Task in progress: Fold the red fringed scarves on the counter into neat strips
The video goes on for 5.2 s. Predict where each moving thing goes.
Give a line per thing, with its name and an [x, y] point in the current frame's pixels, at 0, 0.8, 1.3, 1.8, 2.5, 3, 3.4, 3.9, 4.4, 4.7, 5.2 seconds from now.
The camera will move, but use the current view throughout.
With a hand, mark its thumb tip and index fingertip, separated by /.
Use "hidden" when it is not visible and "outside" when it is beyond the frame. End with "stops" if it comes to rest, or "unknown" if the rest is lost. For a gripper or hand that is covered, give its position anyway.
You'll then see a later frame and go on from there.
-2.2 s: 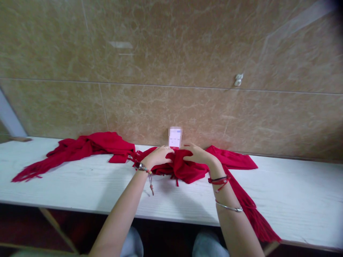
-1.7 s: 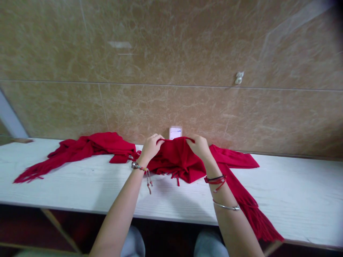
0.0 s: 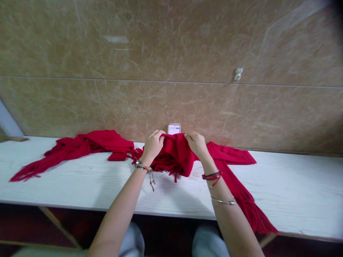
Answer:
red fringed scarf: [173, 153] [177, 164] [172, 152] [172, 157] [172, 151] [169, 162] [170, 167] [170, 148] [166, 168] [167, 169] [169, 153]
left hand: [162, 135]/[166, 136] [174, 156]/[179, 150] [156, 135]/[158, 135] [150, 145]/[154, 144] [158, 135]/[162, 133] [147, 144]/[153, 140] [162, 162]/[165, 155] [142, 124]/[146, 121] [141, 152]/[147, 148] [158, 161]/[159, 154] [142, 134]/[150, 131]
right hand: [187, 135]/[185, 141] [189, 149]/[188, 148] [192, 139]/[192, 142] [193, 147]/[191, 147] [191, 134]/[189, 134] [199, 150]/[190, 148] [183, 165]/[182, 162] [201, 125]/[199, 125] [192, 152]/[191, 153] [177, 158]/[178, 156] [192, 132]/[190, 133]

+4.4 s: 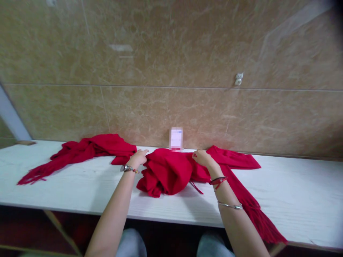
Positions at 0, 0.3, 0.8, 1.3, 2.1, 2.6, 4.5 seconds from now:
red fringed scarf: [169, 171] [169, 173] [172, 156] [171, 171] [172, 158] [172, 169] [151, 167]
left hand: [144, 155]/[149, 151] [160, 164]/[162, 157] [145, 137]/[153, 135] [153, 153]/[155, 150] [141, 137]/[143, 137] [148, 156]/[147, 156] unknown
right hand: [195, 155]/[194, 157] [180, 161]/[181, 159] [194, 136]/[193, 137] [188, 151]/[187, 149] [203, 134]/[201, 135] [190, 148]/[188, 149] [180, 170]/[179, 166]

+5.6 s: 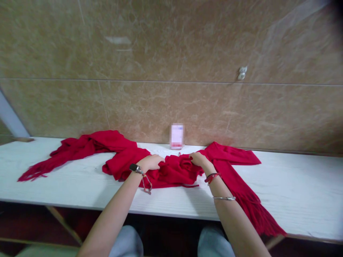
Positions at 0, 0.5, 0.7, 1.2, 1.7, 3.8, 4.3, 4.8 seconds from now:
red fringed scarf: [163, 171] [165, 169] [167, 176] [155, 173] [159, 177] hidden [169, 181] [164, 188]
left hand: [160, 168]/[167, 164] [124, 146]/[127, 145] [154, 156]/[154, 150] [122, 147]/[123, 144] unknown
right hand: [192, 160]/[189, 160] [181, 165]/[177, 162] [187, 160]/[187, 159] [201, 143]/[199, 140] [189, 157]/[186, 158] unknown

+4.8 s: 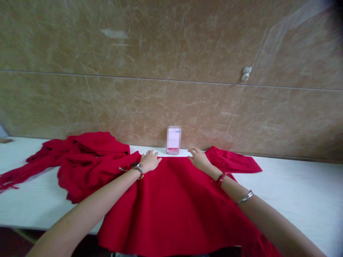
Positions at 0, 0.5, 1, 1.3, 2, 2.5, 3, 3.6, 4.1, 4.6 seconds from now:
red fringed scarf: [158, 200] [153, 197] [146, 195] [144, 197] [145, 199] [145, 199] [145, 199] [137, 187] [145, 186] [140, 190]
left hand: [160, 159]/[157, 154] [151, 168]/[154, 161] [127, 167]/[130, 161] [124, 160]/[131, 157] [156, 172]/[157, 164] [156, 172]/[155, 161] [158, 171]/[156, 162] [210, 168]/[209, 159] [223, 169]/[219, 160] [196, 166]/[190, 157]
right hand: [190, 156]/[188, 152] [169, 170]/[170, 163] [169, 171]/[170, 163] [168, 172]/[169, 164] [176, 167]/[178, 160] [176, 166]/[178, 159] [186, 160]/[188, 154] [216, 165]/[217, 156] [227, 167]/[227, 159] [214, 165]/[214, 156]

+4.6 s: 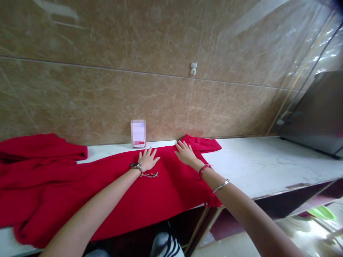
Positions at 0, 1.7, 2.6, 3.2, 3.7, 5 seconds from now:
red fringed scarf: [99, 193] [81, 198] [85, 196] [87, 194] [85, 198] [81, 201]
left hand: [160, 157]/[156, 150] [146, 164]/[142, 154] unknown
right hand: [175, 153]/[175, 145] [161, 153]/[156, 152] unknown

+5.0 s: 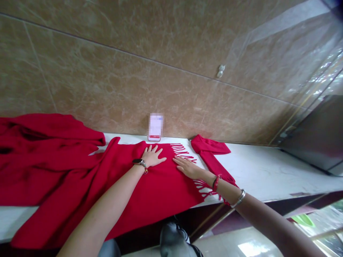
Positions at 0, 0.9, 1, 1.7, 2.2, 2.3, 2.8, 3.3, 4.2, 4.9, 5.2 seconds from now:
red fringed scarf: [102, 184] [106, 179] [106, 179] [107, 177] [107, 178] [108, 177] [109, 176] [109, 177] [108, 178] [102, 177] [102, 177]
left hand: [168, 159]/[162, 149] [174, 169]/[176, 158] stops
right hand: [179, 164]/[173, 157] [200, 168]/[195, 170] [197, 174]/[191, 175] [198, 158]/[197, 161] [198, 176]/[192, 177] [200, 176]/[196, 179] [211, 179]/[208, 182] [210, 181]/[207, 186] [197, 161]/[192, 162] [183, 164]/[178, 161] [193, 165]/[189, 163]

